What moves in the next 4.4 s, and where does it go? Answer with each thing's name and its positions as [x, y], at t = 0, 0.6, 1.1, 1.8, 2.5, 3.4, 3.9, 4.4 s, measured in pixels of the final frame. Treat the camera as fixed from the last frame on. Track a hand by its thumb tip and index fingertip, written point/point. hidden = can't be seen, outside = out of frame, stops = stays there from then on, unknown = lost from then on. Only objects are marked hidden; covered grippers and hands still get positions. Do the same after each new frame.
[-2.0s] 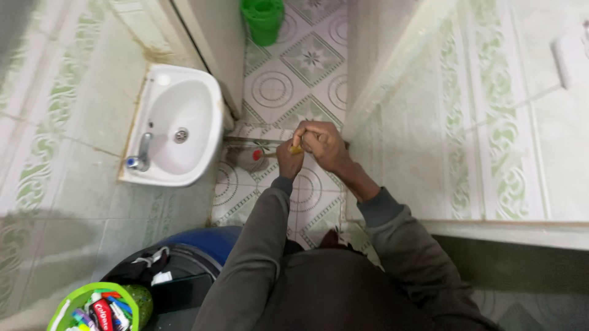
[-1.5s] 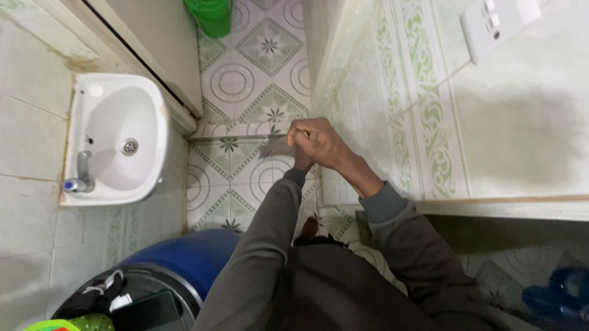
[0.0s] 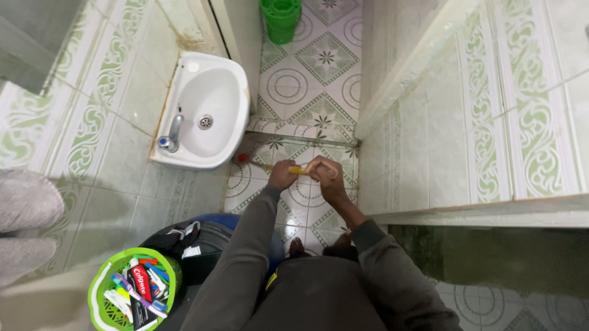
string mop with yellow handle: [258, 164] [263, 189] [308, 195] [373, 178] [400, 213] [298, 193] [247, 198] [295, 221]
left hand: [300, 171]/[298, 163] [292, 156]/[290, 155] [331, 164]/[329, 165] [393, 171]/[385, 159] [407, 174]/[401, 174] [303, 187]/[302, 185] [285, 189]/[282, 190] [327, 183]/[324, 185]
right hand: [317, 165]/[311, 171] [300, 132]/[297, 144] [358, 149]/[353, 160] [413, 176]/[406, 181] [428, 150]/[418, 160] [303, 183]/[296, 186] [293, 192]/[289, 196] [355, 181]/[351, 185]

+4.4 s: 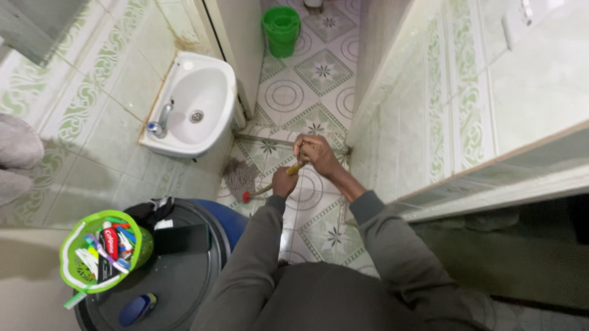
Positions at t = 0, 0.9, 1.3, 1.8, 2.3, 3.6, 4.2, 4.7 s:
string mop with yellow handle: [256, 193] [335, 186] [339, 190] [309, 214] [256, 192] [301, 200] [336, 201] [320, 211]
left hand: [296, 168]/[293, 171] [372, 173]/[367, 167] [372, 183]/[368, 188] [341, 186]/[333, 187] [272, 177]/[269, 179] [342, 171]/[339, 173] [371, 188]/[369, 187] [362, 203]/[354, 204]
right hand: [302, 147]/[298, 151] [374, 165]/[364, 169] [379, 148]/[371, 153] [352, 142]/[344, 141] [265, 150]/[260, 151] [349, 146]/[334, 156] [370, 167]/[355, 174] [377, 167]/[362, 173]

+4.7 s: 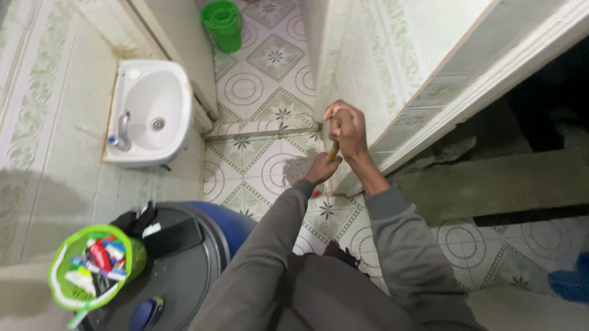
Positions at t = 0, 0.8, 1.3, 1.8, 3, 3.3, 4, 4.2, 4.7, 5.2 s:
string mop with yellow handle: [302, 172] [209, 194] [234, 193] [276, 148] [265, 132] [225, 136] [195, 159] [198, 161] [246, 178] [297, 165]
left hand: [340, 157]/[334, 162] [247, 167]/[245, 171] [277, 164]/[275, 170] [307, 134]/[300, 131] [298, 145]/[295, 145] [264, 145]/[261, 140] [233, 146]/[235, 154] [230, 147]/[228, 153] [271, 150]/[271, 151] [328, 140]/[325, 144]
right hand: [338, 107]/[327, 118] [238, 148]/[236, 149] [271, 143]/[265, 157] [293, 141]/[291, 149] [283, 104]/[277, 109] [254, 118]/[249, 124] [231, 112]/[224, 109] [221, 112]/[212, 117] [251, 113]/[241, 122] [324, 106]/[311, 114]

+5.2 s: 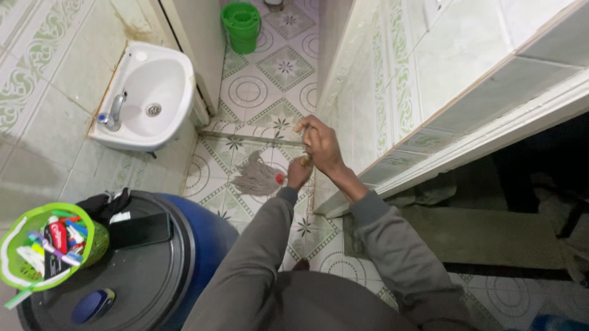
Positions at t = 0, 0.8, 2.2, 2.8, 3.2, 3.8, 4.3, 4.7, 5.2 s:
string mop with yellow handle: [277, 178] [286, 187] [156, 178] [186, 207] [232, 202] [298, 177] [294, 186] [236, 200] [208, 189]
left hand: [314, 159]/[310, 162] [326, 178]/[328, 179] [209, 171]/[205, 172] [238, 169]/[235, 174] [289, 165]/[285, 169] [341, 167]/[338, 166] [341, 186]/[330, 190] [303, 191]/[297, 189] [238, 166]/[235, 168]
right hand: [312, 128]/[298, 133] [314, 142]/[302, 144] [190, 132]/[181, 139] [204, 125]/[198, 140] [272, 131]/[261, 141] [309, 155]/[304, 151] [377, 128]/[370, 120] [341, 148]/[332, 143] [231, 121]/[222, 124]

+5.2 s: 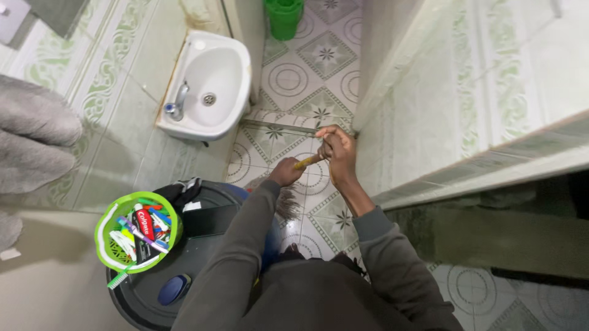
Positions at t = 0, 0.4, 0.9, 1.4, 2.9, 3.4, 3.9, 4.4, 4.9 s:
string mop with yellow handle: [283, 196] [266, 186] [273, 124] [347, 166] [259, 155] [303, 143] [362, 154] [372, 175] [345, 179]
left hand: [304, 171]/[298, 172] [279, 155]/[272, 160] [308, 127]/[306, 123] [384, 151]/[376, 145] [297, 150]/[297, 152] [342, 137]/[340, 135] [401, 166]/[394, 152] [404, 176]/[394, 177] [370, 179]/[364, 182]
right hand: [328, 134]/[319, 136] [273, 126]/[262, 132] [302, 116]/[293, 119] [387, 96]/[378, 98] [310, 133]/[301, 137] [352, 130]/[341, 134] [400, 149]/[391, 151] [439, 126]/[426, 131] [405, 132]/[392, 135]

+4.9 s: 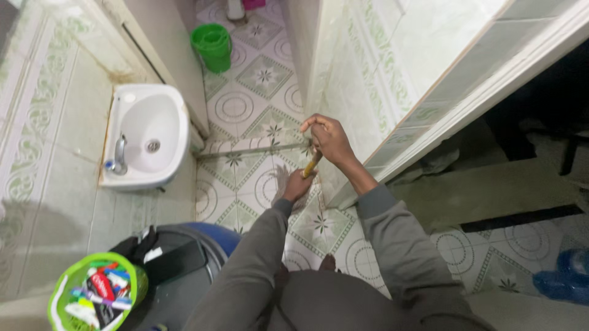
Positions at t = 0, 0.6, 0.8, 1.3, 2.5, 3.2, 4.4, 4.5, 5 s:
string mop with yellow handle: [285, 179] [294, 185] [304, 178] [329, 168] [300, 169] [277, 186] [283, 180] stops
left hand: [315, 173]/[312, 176] [297, 169]/[295, 172] [298, 165]/[297, 171] [316, 156]/[314, 159] [290, 149]/[292, 150] [269, 156]/[270, 161] [275, 154]/[276, 157] stops
right hand: [311, 125]/[303, 130] [274, 140]/[263, 149] [282, 138]/[272, 147] [317, 117]/[310, 125] [269, 106]/[263, 116] [232, 120]/[227, 128] [237, 109]/[236, 122] [238, 109]/[237, 123] [242, 107]/[240, 123]

